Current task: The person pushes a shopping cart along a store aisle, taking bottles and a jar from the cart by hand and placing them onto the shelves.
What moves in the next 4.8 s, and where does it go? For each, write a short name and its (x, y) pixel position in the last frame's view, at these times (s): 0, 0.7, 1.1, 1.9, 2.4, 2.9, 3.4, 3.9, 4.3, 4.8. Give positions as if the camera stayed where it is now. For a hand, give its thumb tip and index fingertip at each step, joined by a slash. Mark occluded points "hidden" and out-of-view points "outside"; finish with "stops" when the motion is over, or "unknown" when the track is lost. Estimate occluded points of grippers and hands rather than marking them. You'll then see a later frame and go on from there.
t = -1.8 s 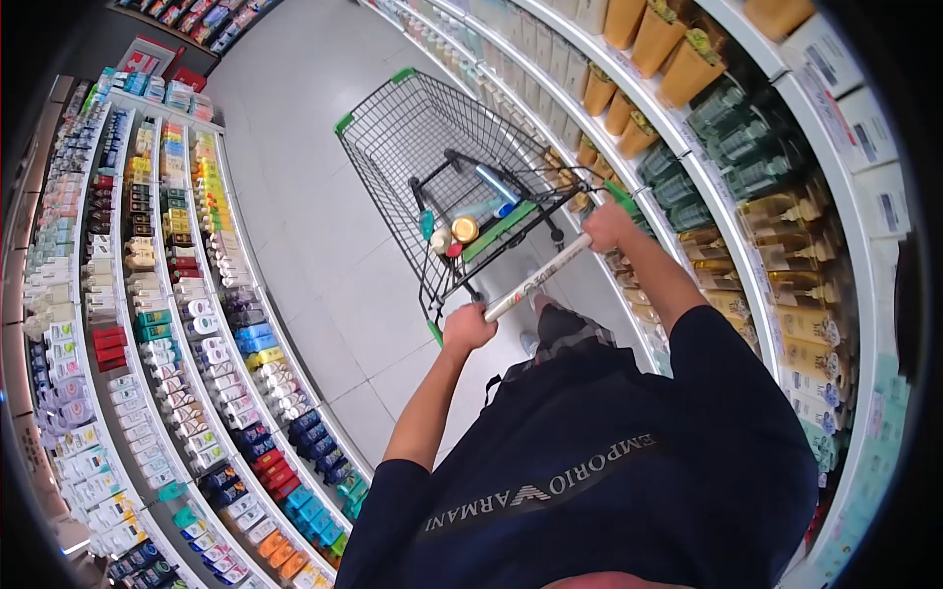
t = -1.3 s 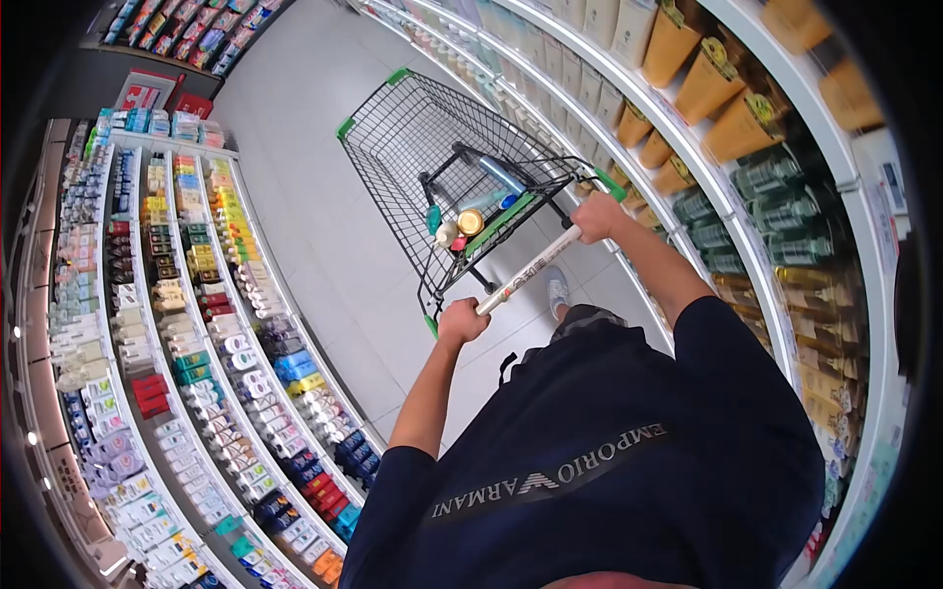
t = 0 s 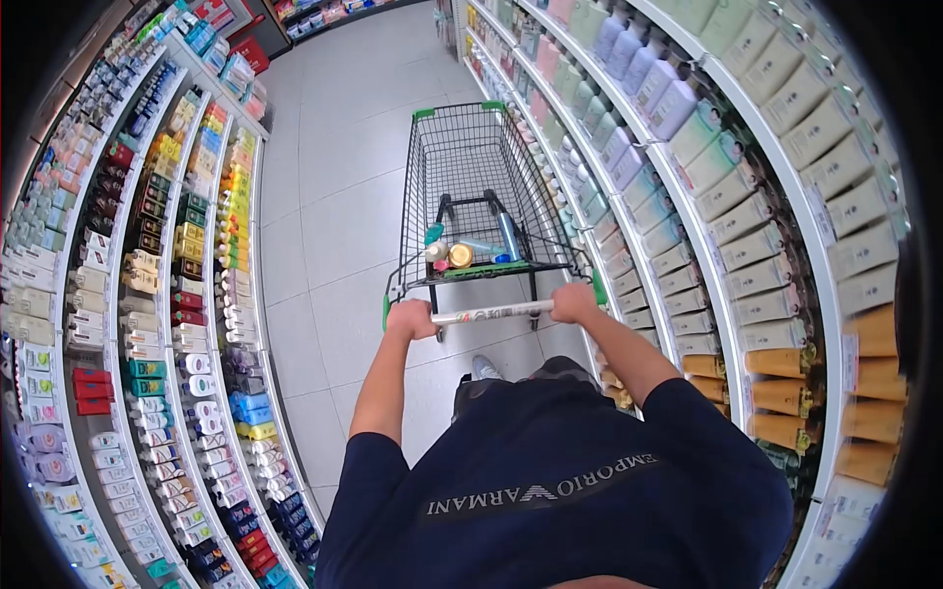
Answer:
wire shopping cart with green trim: (474, 214) (469, 156) (459, 133) (423, 92) (402, 69) (407, 57) (409, 42) (411, 25) (402, 27) (389, 17)
left hand: (434, 328)/(426, 319) (469, 256)/(461, 254) (455, 237)/(450, 243) (352, 177)/(345, 179) (354, 134)/(351, 137) (411, 105)/(407, 110) (399, 88)/(395, 94) (386, 70)/(382, 74) (351, 75)/(345, 79) (349, 60)/(343, 64)
right hand: (556, 313)/(561, 306) (573, 227)/(573, 221) (554, 206)/(548, 205) (470, 166)/(474, 165) (465, 121)/(465, 121) (489, 83)/(488, 83) (478, 70)/(483, 71) (459, 48)/(461, 51) (432, 53)/(435, 56) (423, 38)/(426, 40)

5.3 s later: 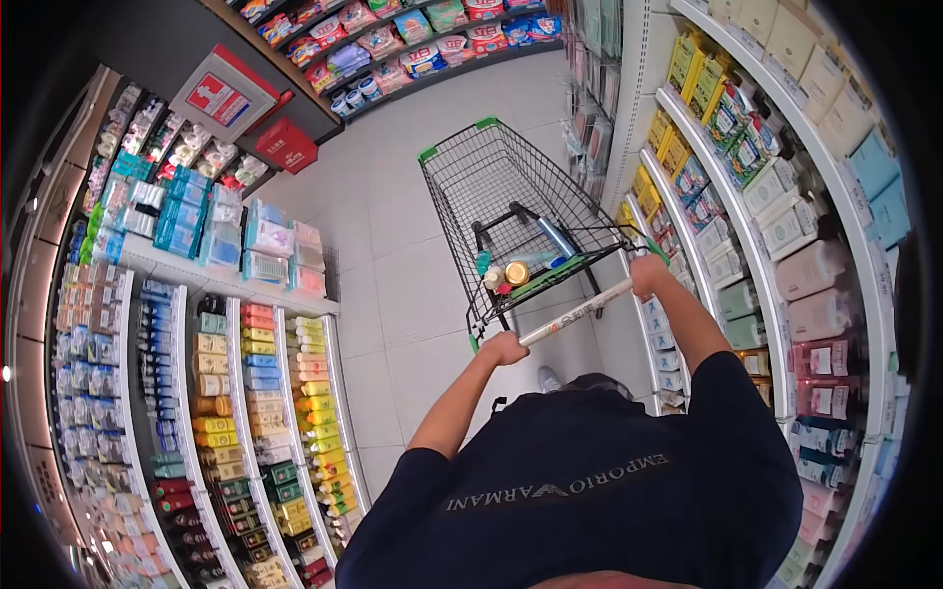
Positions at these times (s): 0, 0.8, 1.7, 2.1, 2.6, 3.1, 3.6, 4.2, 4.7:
wire shopping cart with green trim: (510, 228) (491, 159) (452, 153) (427, 185) (395, 231) (367, 271) (334, 299) (312, 311) (298, 309)
left hand: (525, 352)/(512, 350) (500, 267)/(488, 270) (457, 270)/(448, 276) (466, 307)/(452, 315) (479, 333)/(467, 348) (469, 337)/(464, 354) (440, 346)/(439, 363) (417, 331)/(421, 349) (400, 312)/(405, 330)
right hand: (640, 288)/(642, 282) (608, 212)/(609, 208) (558, 194)/(559, 194) (545, 199)/(544, 199) (514, 205)/(512, 204) (468, 211)/(468, 212) (418, 224)/(419, 225) (380, 225)/(380, 225) (351, 224)/(352, 226)

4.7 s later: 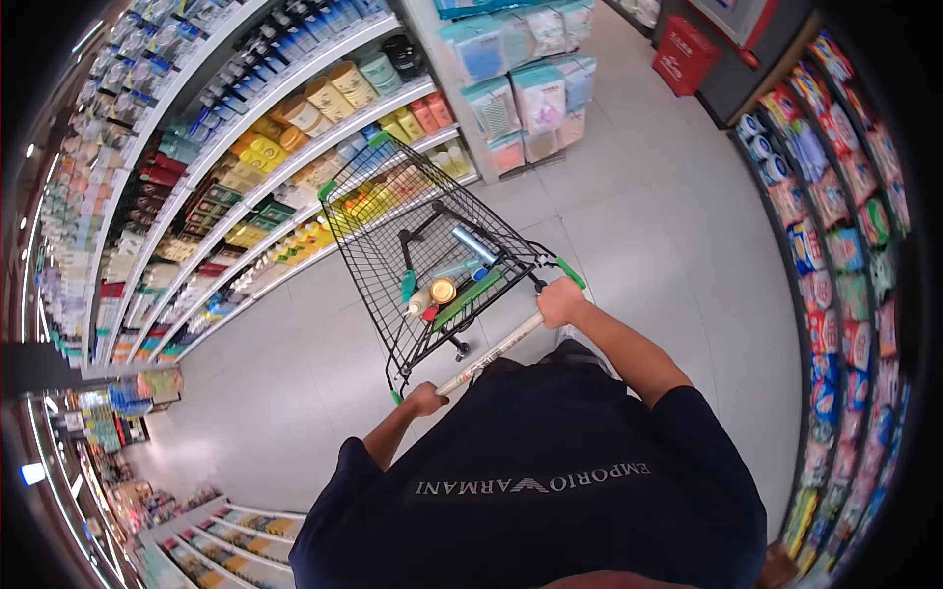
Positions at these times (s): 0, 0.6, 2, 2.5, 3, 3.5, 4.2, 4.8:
wire shopping cart with green trim: (427, 250) (406, 232) (308, 268) (309, 261) (297, 277) (297, 291) (273, 291) (254, 294)
golden-orange jar: (442, 290) (442, 290) (442, 290) (442, 290) (442, 290) (422, 327) (398, 324) (322, 299)
left hand: (449, 404)/(435, 402) (458, 386)/(445, 390) (423, 329)/(424, 336) (410, 306)/(410, 315) (348, 297)/(352, 305) (373, 304)/(363, 324) (347, 301)/(335, 317) (259, 271)/(241, 277)
right hand: (555, 318)/(556, 313) (542, 271)/(540, 267) (421, 202)/(420, 200) (385, 194)/(385, 193) (380, 197)/(378, 196) (358, 206)/(356, 200) (338, 208)/(333, 204) (312, 218)/(310, 217)

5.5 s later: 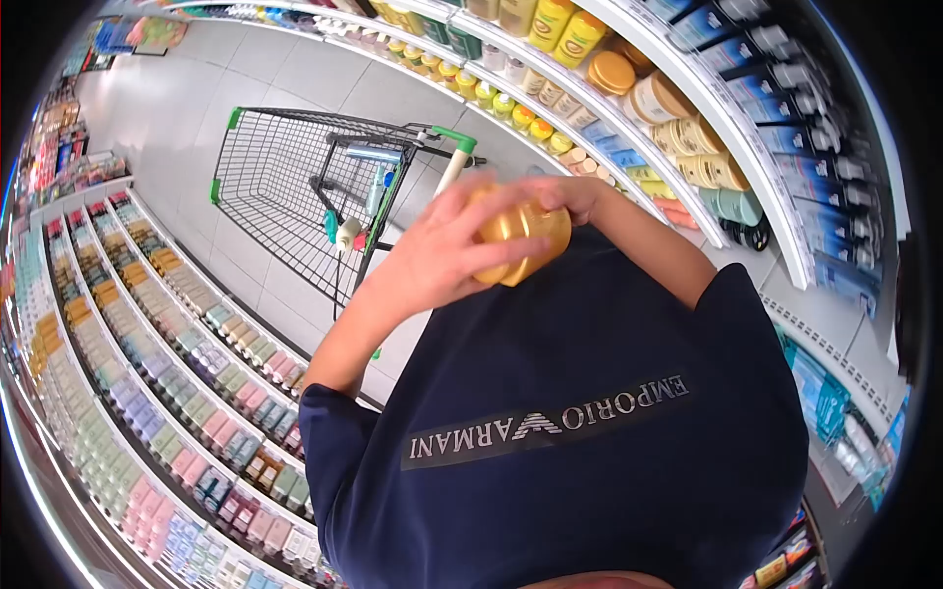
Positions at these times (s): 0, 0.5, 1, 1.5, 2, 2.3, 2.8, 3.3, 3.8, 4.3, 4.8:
wire shopping cart with green trim: (324, 199) (324, 199) (324, 199) (324, 199) (314, 188) (311, 189) (313, 188) stops
golden-orange jar: (520, 236) (531, 140) (564, 172) (611, 81) (614, 62) stops
left hand: (493, 271)/(540, 241) (557, 200)/(525, 108) (563, 180)/(543, 131) (477, 167)/(449, 139) (441, 200)/(432, 186) (438, 203)/(434, 191) (440, 204)/(439, 194) (444, 205)/(438, 193) (445, 206)/(437, 191) (441, 217)/(427, 205) (403, 297)/(394, 308)
right hand: (542, 202)/(479, 207) (550, 210)/(590, 101) (566, 200)/(569, 128) (588, 97)/(628, 62) (592, 72)/(636, 50) (591, 65)/(636, 46) (595, 65)/(629, 50) (602, 63)/(627, 50) (601, 69)/(628, 47) (582, 92)/(589, 73) (494, 151)/(485, 132)

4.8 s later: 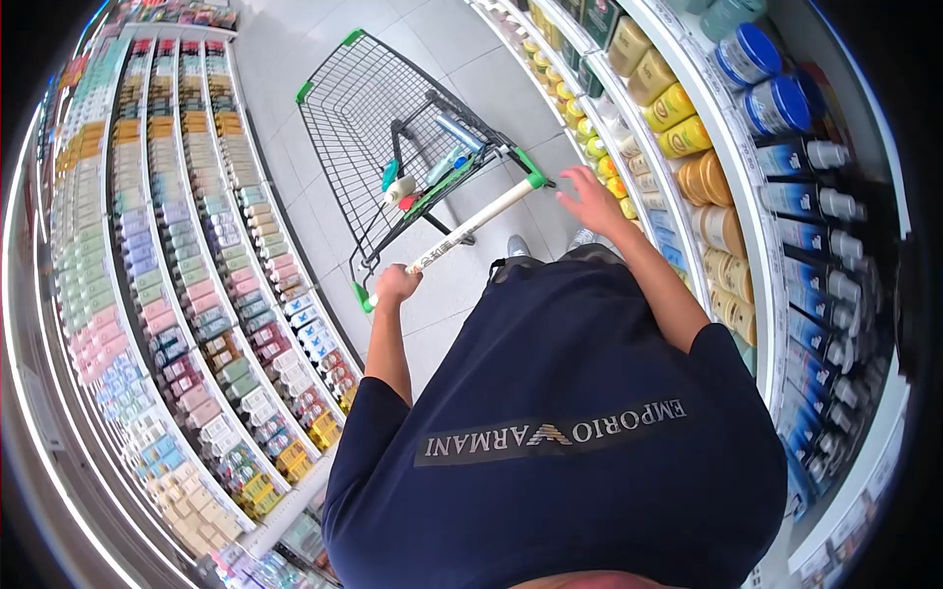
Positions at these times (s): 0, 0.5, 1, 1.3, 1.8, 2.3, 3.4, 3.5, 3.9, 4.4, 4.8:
wire shopping cart with green trim: (398, 144) (403, 152) (396, 157) (379, 148) (358, 141) (352, 131) (340, 63) (336, 60) (327, 48) (313, 29) (314, 20)
left hand: (420, 274)/(407, 278) (444, 298)/(431, 299) (453, 299)/(445, 299) (430, 269)/(424, 268) (401, 237)/(394, 240) (385, 228)/(381, 230) (335, 167)/(333, 169) (329, 164)/(328, 166) (308, 150)/(306, 153) (303, 97)/(303, 101) (304, 72)/(304, 75)
right hand: (560, 197)/(562, 176) (540, 203)/(536, 186) (540, 226)/(540, 220) (518, 197)/(518, 193) (485, 176)/(488, 171) (469, 167)/(474, 164) (411, 110)/(415, 110) (401, 110)/(406, 108) (376, 103)/(381, 100) (367, 49)/(374, 46) (363, 20)/(368, 18)

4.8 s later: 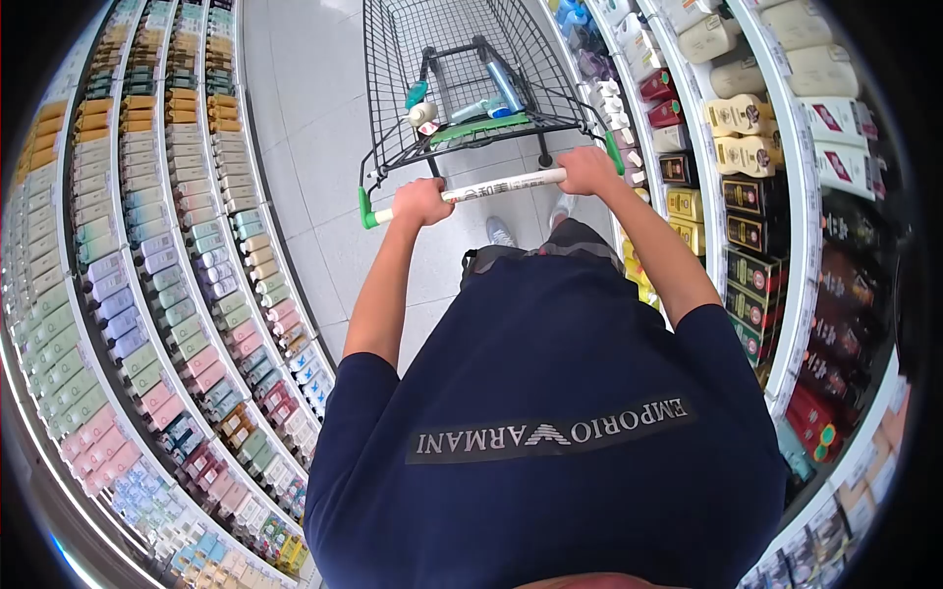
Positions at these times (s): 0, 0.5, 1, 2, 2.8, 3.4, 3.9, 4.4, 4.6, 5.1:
wire shopping cart with green trim: (460, 81) (468, 43) (458, 20) outside outside outside outside outside stops
cream pump bottle: (421, 113) (421, 113) (418, 104) (412, 73) outside (645, 65) (712, 91) (722, 88) (725, 84) (717, 70)
left hand: (449, 204)/(439, 198) (463, 163)/(448, 155) (433, 75)/(421, 80) (409, 28)/(406, 29) outside outside (542, 14)/(555, 2) (528, 23)/(530, 10) stops
right hand: (568, 181)/(569, 175) (580, 125)/(577, 121) (574, 102)/(579, 90) (541, 47)/(544, 34) outside (635, 13)/(669, 19) (704, 58)/(737, 73) (711, 61)/(742, 86) (715, 62)/(746, 84) (724, 71)/(750, 82)

